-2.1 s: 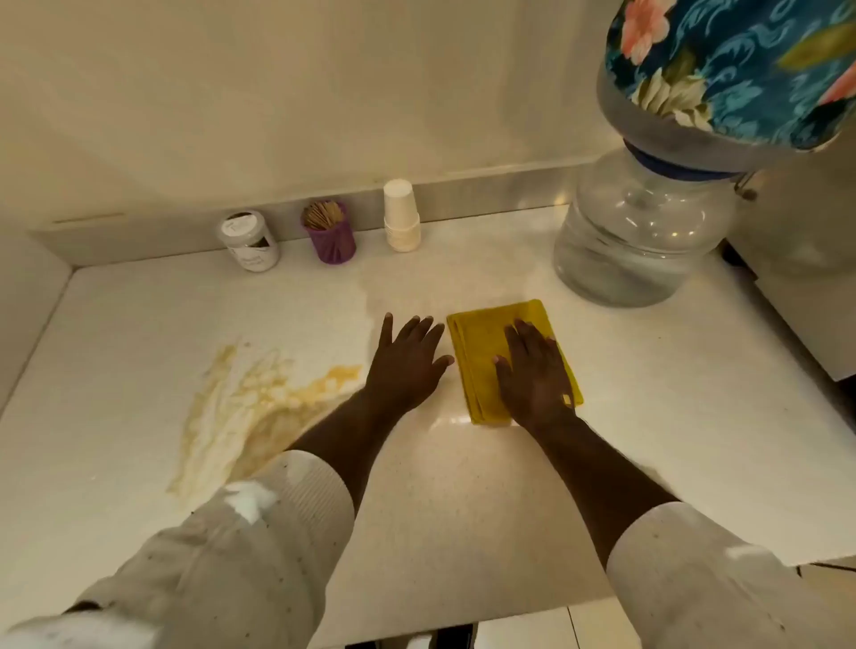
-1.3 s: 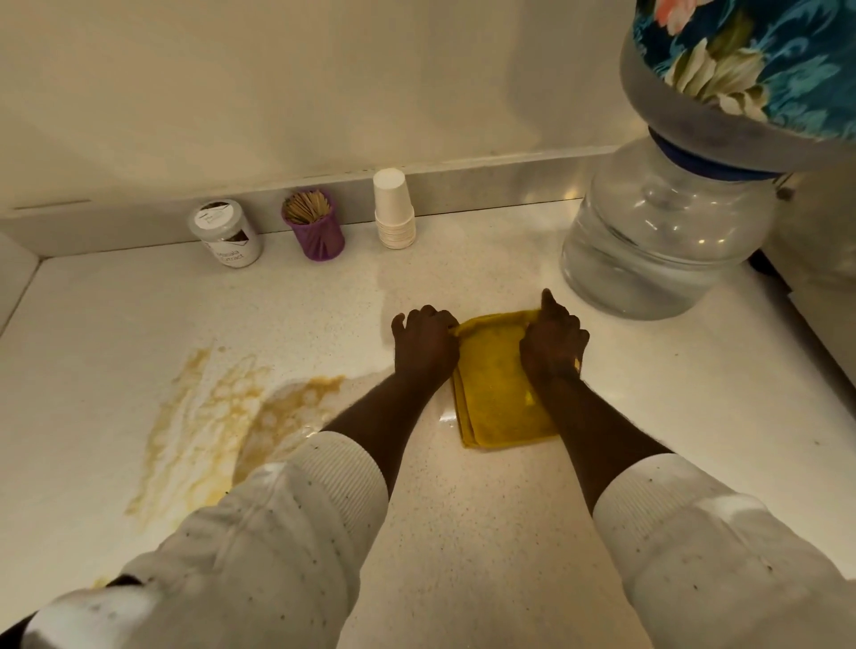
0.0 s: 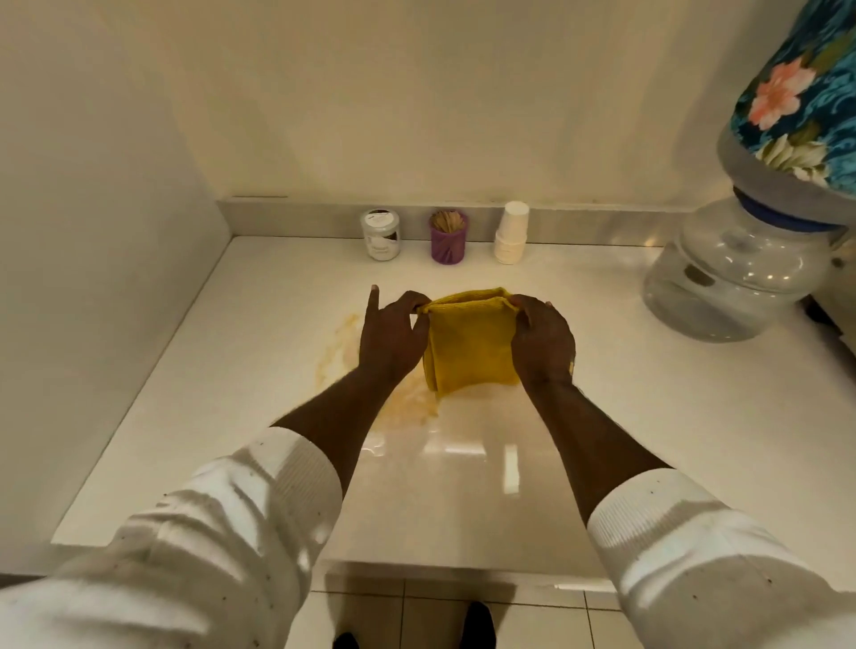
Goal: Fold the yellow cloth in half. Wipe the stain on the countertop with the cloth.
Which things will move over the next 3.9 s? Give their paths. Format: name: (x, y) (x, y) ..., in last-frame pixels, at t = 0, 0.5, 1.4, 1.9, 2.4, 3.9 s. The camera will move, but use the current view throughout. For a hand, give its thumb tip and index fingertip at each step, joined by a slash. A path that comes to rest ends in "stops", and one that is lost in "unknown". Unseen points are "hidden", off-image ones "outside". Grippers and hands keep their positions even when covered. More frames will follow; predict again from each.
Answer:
yellow cloth: (472, 343) (366, 367) (393, 356) (396, 359) (367, 341) (360, 424)
left hand: (419, 310)/(422, 307) (325, 318)/(328, 315) (371, 347)/(361, 319) (317, 343)/(307, 316) (302, 343)/(297, 320) (281, 396)/(279, 364)
right hand: (521, 315)/(508, 302) (425, 331)/(426, 312) (402, 349)/(420, 322) (371, 344)/(403, 317) (336, 331)/(361, 304) (323, 412)/(363, 374)

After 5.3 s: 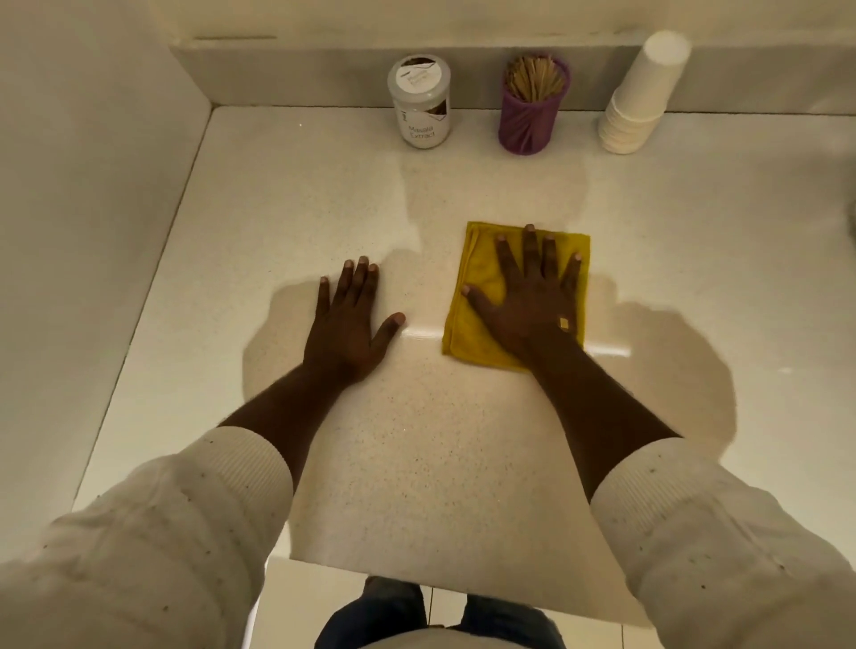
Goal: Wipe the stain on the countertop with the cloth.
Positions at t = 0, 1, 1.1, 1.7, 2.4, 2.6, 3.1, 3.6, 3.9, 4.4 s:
yellow cloth: (519, 298) (458, 390) (456, 378) (319, 418) (452, 426) (370, 450) (568, 407) (439, 405) (503, 337) (344, 300)
left hand: (399, 314)/(369, 266) (348, 324)/(324, 279) (325, 331)/(302, 286) (280, 344)/(259, 302) (317, 381)/(295, 330) (323, 388)/(308, 335) (370, 380)/(346, 325) (373, 358)/(346, 309) (349, 341)/(323, 292) (275, 299)/(260, 257)
right hand: (471, 284)/(509, 235) (408, 382)/(442, 321) (406, 369)/(442, 311) (271, 419)/(297, 353) (401, 408)/(452, 356) (317, 448)/(351, 383) (517, 380)/(570, 339) (390, 402)/(421, 338) (459, 322)/(497, 275) (294, 293)/(334, 246)

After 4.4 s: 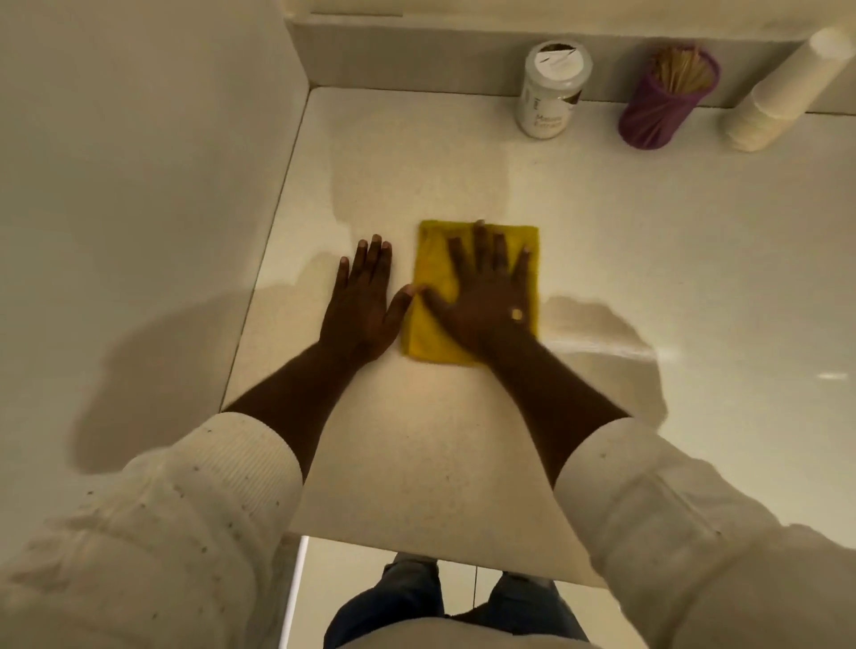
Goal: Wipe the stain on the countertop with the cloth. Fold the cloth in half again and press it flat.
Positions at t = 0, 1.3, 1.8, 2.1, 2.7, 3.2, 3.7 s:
yellow cloth: (473, 292) (680, 423) (680, 421) (699, 421) outside outside outside
left hand: (406, 289)/(383, 246) (658, 370)/(632, 325) (643, 349)/(634, 330) (671, 335)/(664, 328) outside outside outside
right hand: (427, 284)/(460, 236) (703, 395)/(712, 346) (755, 352)/(741, 322) (801, 361)/(791, 350) outside outside outside

